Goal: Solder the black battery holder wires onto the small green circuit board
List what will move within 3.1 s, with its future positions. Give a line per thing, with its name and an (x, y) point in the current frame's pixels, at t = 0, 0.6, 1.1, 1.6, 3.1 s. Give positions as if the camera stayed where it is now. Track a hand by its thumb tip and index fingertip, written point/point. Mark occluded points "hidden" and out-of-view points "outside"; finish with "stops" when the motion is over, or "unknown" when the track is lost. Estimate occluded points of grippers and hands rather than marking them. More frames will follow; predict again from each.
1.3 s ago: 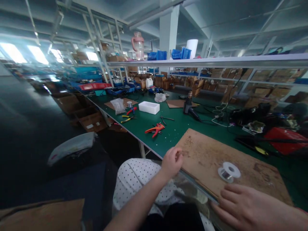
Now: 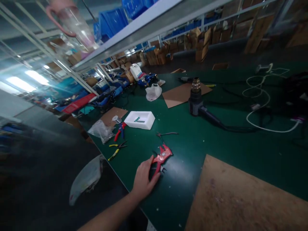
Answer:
red wire stripper: (161, 158) (154, 159) stops
white rectangular tray: (140, 119) (139, 120) (169, 151) (210, 215) (208, 194)
bunch of small green circuit boards: (139, 119) (133, 114) (162, 145) outside (208, 212)
left hand: (157, 173)/(153, 157) (147, 125)/(143, 121) (165, 196)/(170, 190) outside outside

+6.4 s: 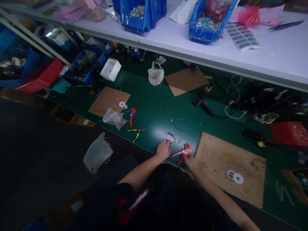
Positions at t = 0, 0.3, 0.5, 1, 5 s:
black-handled cutters with silver jaws: (175, 139) (176, 138) (189, 138) (199, 139) (199, 139)
left hand: (172, 149)/(171, 144) (176, 145)/(174, 143) (193, 145)/(190, 144) (145, 135)/(141, 133) (87, 82)/(92, 87)

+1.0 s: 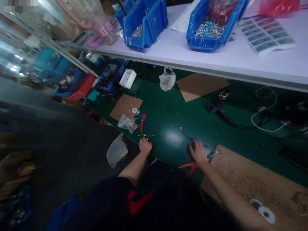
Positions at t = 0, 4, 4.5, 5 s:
left hand: (153, 141)/(149, 139) (107, 93)/(110, 97) (131, 125)/(131, 121) (128, 121)/(127, 117)

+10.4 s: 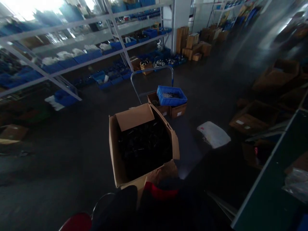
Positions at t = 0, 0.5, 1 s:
large cardboard box of black parts: hidden (140, 147) (143, 137)

